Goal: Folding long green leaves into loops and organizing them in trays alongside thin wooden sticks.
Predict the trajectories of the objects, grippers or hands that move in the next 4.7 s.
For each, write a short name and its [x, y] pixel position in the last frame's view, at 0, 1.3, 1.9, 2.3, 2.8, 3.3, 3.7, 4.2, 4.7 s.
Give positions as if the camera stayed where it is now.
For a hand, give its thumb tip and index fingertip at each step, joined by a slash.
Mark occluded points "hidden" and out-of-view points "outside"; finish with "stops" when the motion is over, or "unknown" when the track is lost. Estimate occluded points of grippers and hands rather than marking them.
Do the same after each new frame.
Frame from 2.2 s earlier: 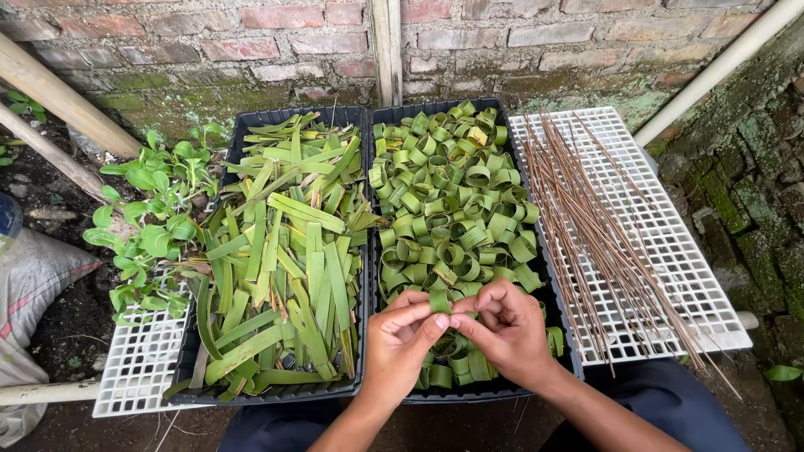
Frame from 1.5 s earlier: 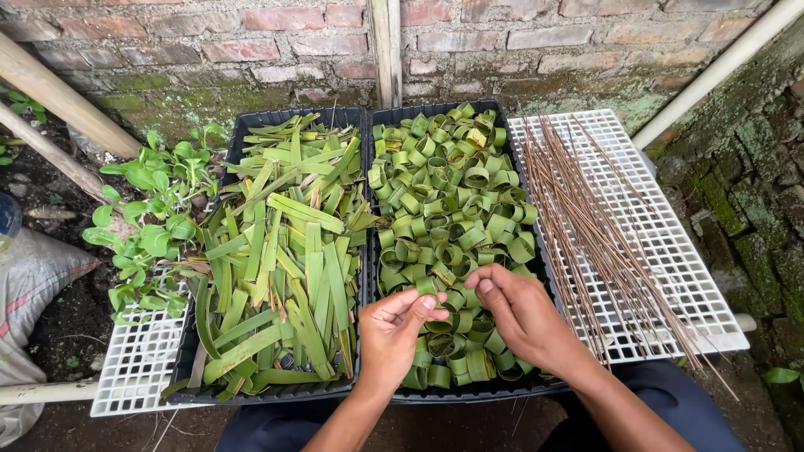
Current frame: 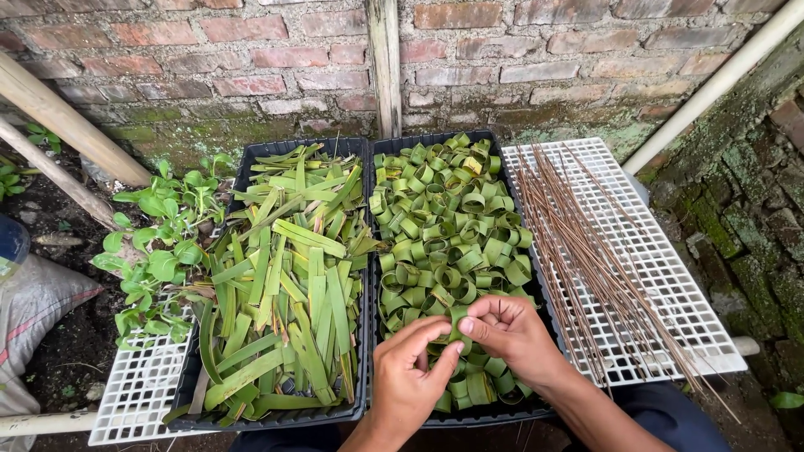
green leaf loop: [460, 323] [435, 315] [437, 321] [446, 323] [438, 316] [440, 319] [446, 320] [445, 327] [447, 328]
left hand: [459, 343]/[456, 325] [442, 331]/[440, 314] [443, 339]/[439, 324] [440, 335]/[444, 323] [436, 332]/[432, 309] [437, 336]/[432, 308] [443, 337]/[440, 306] [435, 331]/[440, 320] [437, 336]/[441, 326]
right hand: [460, 325]/[460, 328] [458, 331]/[459, 340] [454, 336]/[456, 340] [454, 338]/[453, 344] [453, 336]/[446, 324] [451, 332]/[448, 323] [449, 327]/[443, 316] [449, 332]/[443, 333] [450, 333]/[444, 332]

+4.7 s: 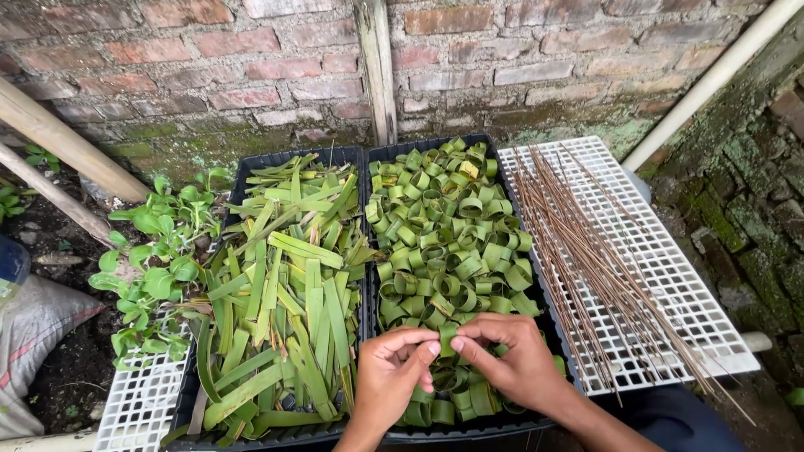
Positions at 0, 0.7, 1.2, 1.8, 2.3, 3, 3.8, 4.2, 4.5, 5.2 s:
left hand: [438, 347]/[442, 337] [440, 348]/[437, 328] [441, 350]/[439, 334] [440, 347]/[439, 332] [442, 353]/[444, 338] [438, 358]/[446, 361] [438, 349]/[444, 354] [439, 352]/[448, 336] [448, 358]/[446, 339] [445, 353]/[446, 346]

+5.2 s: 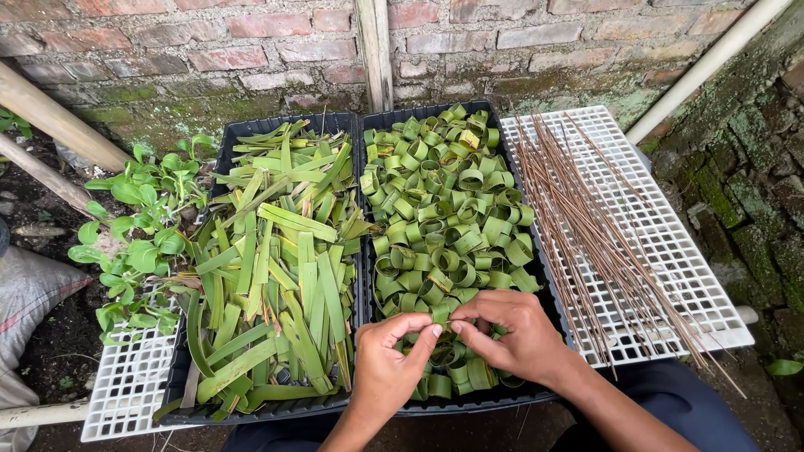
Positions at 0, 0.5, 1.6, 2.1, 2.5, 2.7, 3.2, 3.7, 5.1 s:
green leaf strip: hidden hidden hidden hidden hidden [239, 283] [368, 273] [413, 302] [286, 258]
left hand: [439, 329]/[440, 322] [441, 326]/[444, 319] [433, 328]/[427, 299] [220, 290]/[223, 267] [226, 296]/[224, 294] [217, 246]/[214, 235] [346, 227]/[345, 212] [407, 290]/[402, 265] [280, 275]/[285, 265]
right hand: [451, 325]/[448, 319] [454, 318]/[454, 321] [441, 326]/[435, 319] [476, 277]/[474, 245] [516, 299]/[507, 286] [502, 301]/[492, 292] [428, 326]/[416, 278] [432, 326]/[420, 316] [485, 383]/[475, 369]

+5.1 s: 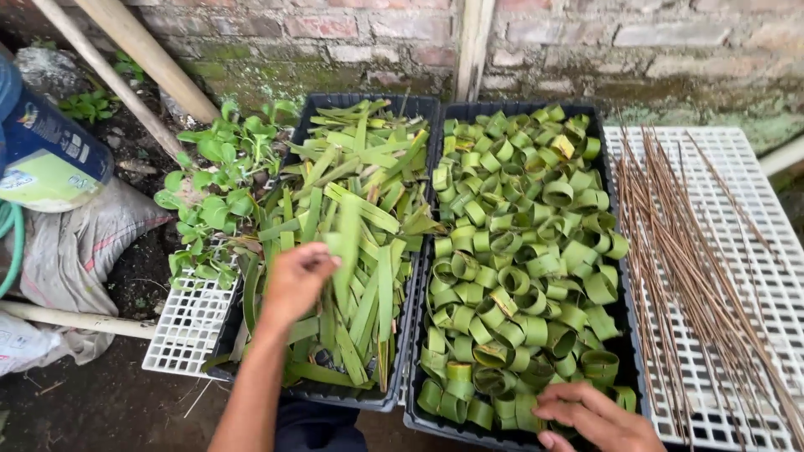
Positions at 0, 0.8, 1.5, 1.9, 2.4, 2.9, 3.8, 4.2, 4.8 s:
green leaf strip: hidden hidden hidden [338, 238] [315, 273] hidden hidden hidden hidden
left hand: [338, 262]/[345, 252] [295, 286]/[317, 284] [358, 282]/[346, 267] [330, 226]/[327, 212] [309, 247]/[317, 229] [369, 282]/[344, 271] [352, 281]/[352, 260] [325, 262]/[329, 255] [327, 240]/[327, 224]
right hand: [539, 436]/[531, 416] [531, 434]/[522, 412] [517, 432]/[513, 407] [529, 404]/[520, 383] [514, 362]/[508, 349] [519, 399]/[514, 386] [519, 400]/[513, 384] [523, 402]/[517, 387] [513, 412]/[505, 394]

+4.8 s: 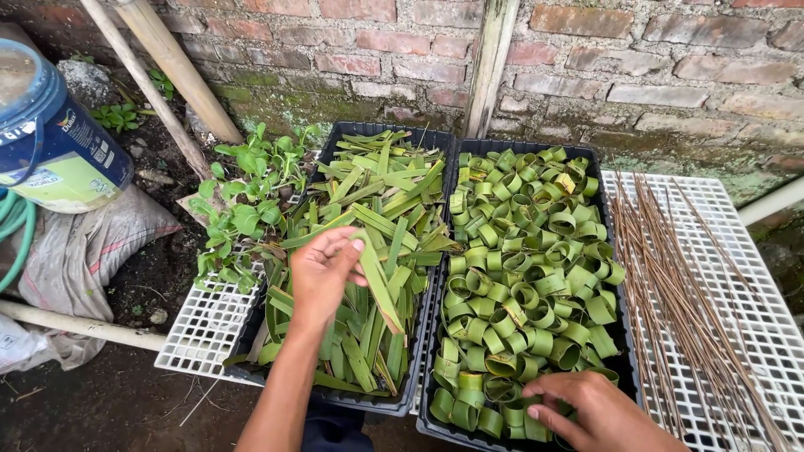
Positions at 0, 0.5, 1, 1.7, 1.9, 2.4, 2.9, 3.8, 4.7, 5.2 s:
yellow-edged leaf strip: hidden hidden [352, 288] [359, 298] [357, 298] [389, 251] [474, 305] [439, 308] [367, 291] hidden
left hand: [360, 246]/[361, 231] [362, 287]/[365, 281] [347, 281]/[334, 254] [360, 268]/[359, 286] [354, 261]/[366, 256] [382, 228]/[395, 212] [477, 259]/[487, 259] [429, 281]/[417, 305] [370, 276]/[375, 258] [387, 302]/[386, 301]
right hand: [525, 415]/[517, 401] [527, 421]/[517, 404] [530, 422]/[520, 404] [524, 418]/[519, 407] [528, 420]/[517, 405] [535, 373]/[524, 364] [490, 314]/[451, 306] [482, 352]/[473, 328] [535, 361]/[525, 349] [542, 390]/[534, 382]

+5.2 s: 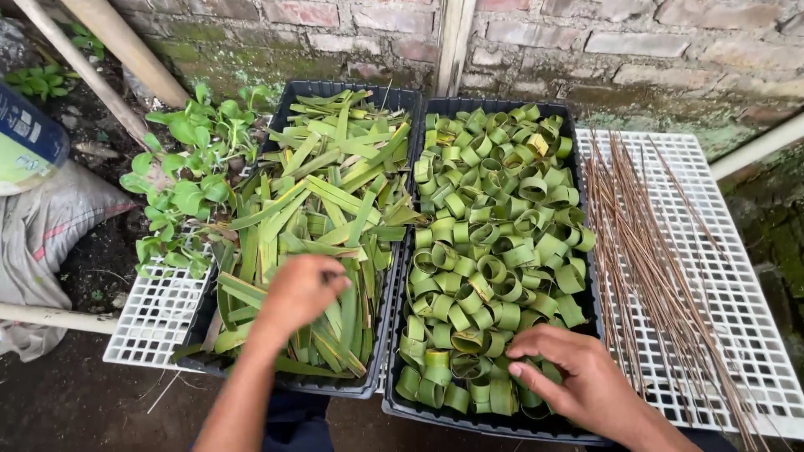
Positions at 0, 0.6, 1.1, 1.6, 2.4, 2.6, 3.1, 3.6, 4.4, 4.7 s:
left hand: [351, 283]/[351, 280] [371, 305]/[381, 283] [356, 309]/[362, 307] [288, 303]/[316, 298] [361, 287]/[351, 278] [339, 272]/[349, 270] [326, 284]/[321, 287] [357, 285]/[377, 275] [337, 301]/[361, 303] [359, 296]/[363, 293]
right hand: [511, 367]/[503, 359] [512, 367]/[503, 357] [497, 374]/[490, 364] [500, 377]/[492, 367] [494, 383]/[488, 371] [492, 384]/[486, 374] [497, 388]/[489, 379] stops

